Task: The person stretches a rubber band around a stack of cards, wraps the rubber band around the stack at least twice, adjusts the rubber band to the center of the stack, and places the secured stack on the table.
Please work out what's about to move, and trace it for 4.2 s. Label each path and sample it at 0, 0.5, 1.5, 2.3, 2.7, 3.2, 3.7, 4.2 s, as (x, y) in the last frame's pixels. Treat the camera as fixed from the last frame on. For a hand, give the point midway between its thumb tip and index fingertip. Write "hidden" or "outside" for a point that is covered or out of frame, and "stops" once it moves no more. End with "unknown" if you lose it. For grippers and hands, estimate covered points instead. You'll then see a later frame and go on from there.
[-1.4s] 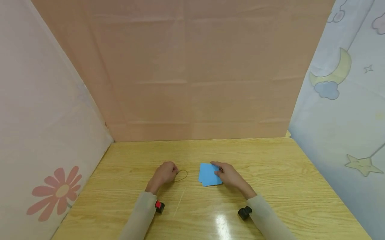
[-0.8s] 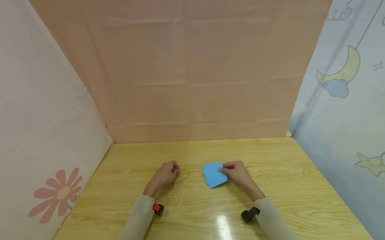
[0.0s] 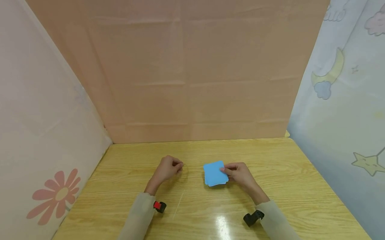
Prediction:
stack of blue cards: (215, 174) (213, 175) (209, 176) (206, 176) (209, 174) (210, 173) stops
thin brown rubber band: (184, 171) (192, 165) (197, 168) (197, 170) (200, 170) (201, 170) stops
left hand: (186, 167) (191, 162) (197, 166) (198, 173) (201, 181) (202, 182) (202, 186) (207, 191)
right hand: (224, 170) (222, 172) (218, 174) (216, 174) (218, 172) (219, 171) stops

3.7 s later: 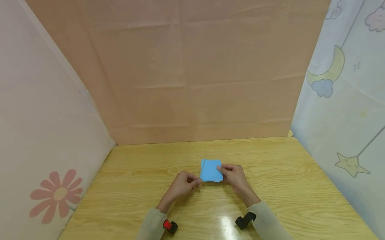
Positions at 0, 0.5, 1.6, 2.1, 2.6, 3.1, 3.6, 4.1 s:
stack of blue cards: (212, 171) (212, 170) (216, 167) (217, 166) (218, 165) (218, 165) (216, 167) (216, 163)
thin brown rubber band: (203, 170) (205, 171) (207, 170) (209, 169) (211, 169) (212, 169) (214, 169) (210, 163)
left hand: (204, 185) (209, 190) (206, 189) (212, 196) (215, 197) (219, 202) (226, 187) (213, 177)
right hand: (221, 169) (222, 168) (226, 165) (228, 163) (229, 163) (229, 163) (227, 165) (228, 162)

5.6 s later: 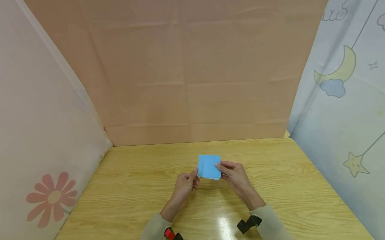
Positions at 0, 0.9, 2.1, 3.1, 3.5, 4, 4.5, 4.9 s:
stack of blue cards: (209, 167) (207, 177) (213, 173) (214, 171) (214, 170) (214, 168) (214, 166) (211, 164)
thin brown rubber band: (202, 167) (200, 176) (207, 172) (207, 169) (207, 167) (207, 165) stops
left hand: (202, 177) (196, 173) (208, 180) (208, 180) (207, 177) (206, 174) (206, 172) (211, 172)
right hand: (220, 165) (215, 178) (222, 172) (224, 171) (224, 173) (226, 171) (226, 170) (224, 168)

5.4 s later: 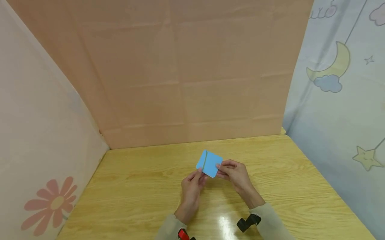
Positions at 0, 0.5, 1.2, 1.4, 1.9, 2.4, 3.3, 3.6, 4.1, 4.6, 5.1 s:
stack of blue cards: (209, 163) (210, 164) (209, 165) (209, 165) (211, 167) (212, 172) (213, 180) (211, 181) (210, 180) stops
thin brown rubber band: (205, 161) (206, 162) (206, 164) (206, 164) (207, 166) (209, 172) (210, 180) (208, 181) (206, 181) stops
left hand: (205, 171) (207, 172) (211, 175) (211, 175) (205, 173) (205, 173) (207, 178) (205, 179) (204, 179) stops
right hand: (221, 168) (222, 168) (221, 168) (222, 168) (223, 167) (225, 170) (224, 178) (222, 176) (218, 165) (206, 164) (202, 170)

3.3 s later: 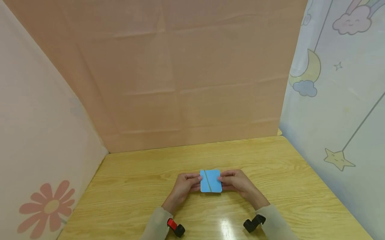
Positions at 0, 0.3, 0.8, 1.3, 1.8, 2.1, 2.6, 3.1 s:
right hand: (221, 179) (220, 177) (215, 166) (204, 165) (199, 171) (201, 174) (207, 174) (208, 177)

